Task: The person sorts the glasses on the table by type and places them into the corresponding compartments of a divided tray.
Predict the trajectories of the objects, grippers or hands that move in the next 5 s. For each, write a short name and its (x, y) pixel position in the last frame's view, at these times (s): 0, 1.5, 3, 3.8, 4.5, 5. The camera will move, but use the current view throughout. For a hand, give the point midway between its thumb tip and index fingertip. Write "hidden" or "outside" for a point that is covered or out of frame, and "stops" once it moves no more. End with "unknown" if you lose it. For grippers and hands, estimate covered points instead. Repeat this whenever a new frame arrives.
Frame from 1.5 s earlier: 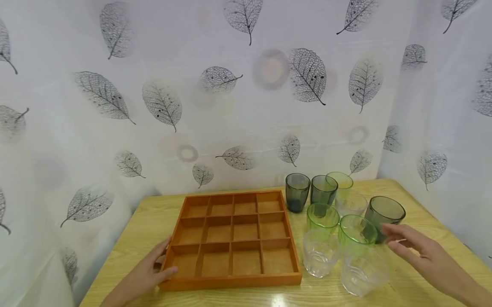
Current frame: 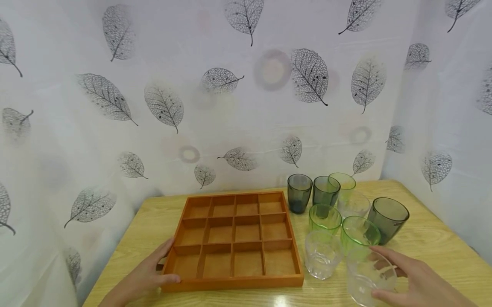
clear glass: (371, 278) (270, 263) (215, 258) stops
right hand: (372, 267) (268, 255) (214, 250) (259, 242) (310, 236) (332, 241)

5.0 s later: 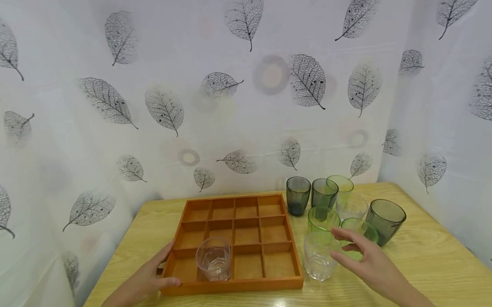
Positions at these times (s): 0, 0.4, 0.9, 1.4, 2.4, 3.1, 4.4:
clear glass: (321, 257) (321, 257) (321, 257) (322, 259) (296, 243) (262, 245) (247, 250)
right hand: (331, 242) (329, 250) (324, 253) (324, 253) (298, 237) (262, 238) (248, 243)

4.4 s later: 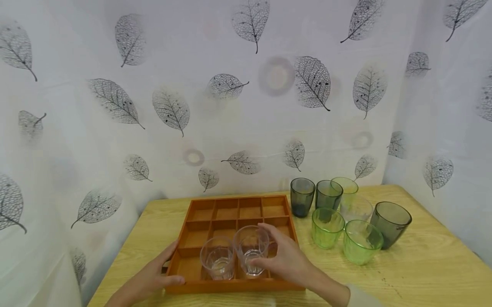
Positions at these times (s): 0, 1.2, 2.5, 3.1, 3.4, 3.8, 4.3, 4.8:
right hand: (252, 243) (279, 240) (358, 196) (361, 191) (358, 194) (355, 201) (355, 207) (357, 200)

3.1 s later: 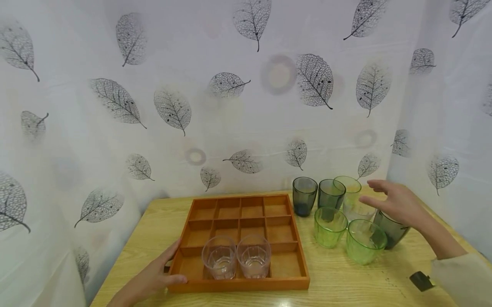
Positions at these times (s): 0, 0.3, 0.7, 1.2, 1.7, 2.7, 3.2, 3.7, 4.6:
clear glass: (357, 209) (357, 209) (357, 209) (358, 208) (359, 203) (363, 188) (353, 202) (331, 217) (296, 240)
right hand: (364, 191) (361, 194) (358, 201) (358, 207) (360, 199) (366, 179) (354, 192) (329, 208) (292, 233)

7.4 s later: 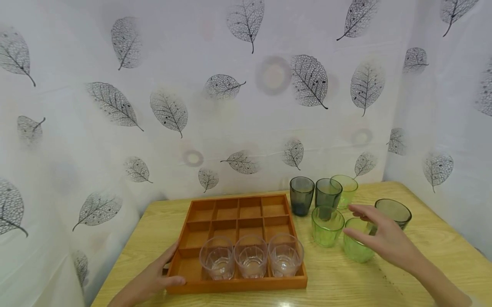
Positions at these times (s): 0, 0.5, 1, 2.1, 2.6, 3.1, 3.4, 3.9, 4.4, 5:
light green glass: (359, 240) (359, 240) (359, 239) (358, 244) (360, 248) (353, 242) (340, 236) (314, 220) (286, 210) (252, 211)
right hand: (346, 219) (362, 223) (361, 231) (359, 236) (360, 239) (352, 233) (338, 224) (310, 209) (284, 199) (250, 201)

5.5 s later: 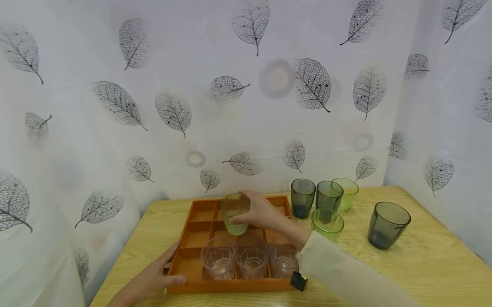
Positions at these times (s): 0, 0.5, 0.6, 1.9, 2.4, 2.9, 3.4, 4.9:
light green glass: (236, 214) (225, 220) (225, 221) (223, 228) stops
right hand: (233, 206) (223, 213) (223, 213) (256, 209) (286, 207) (319, 207) (340, 208) (330, 222)

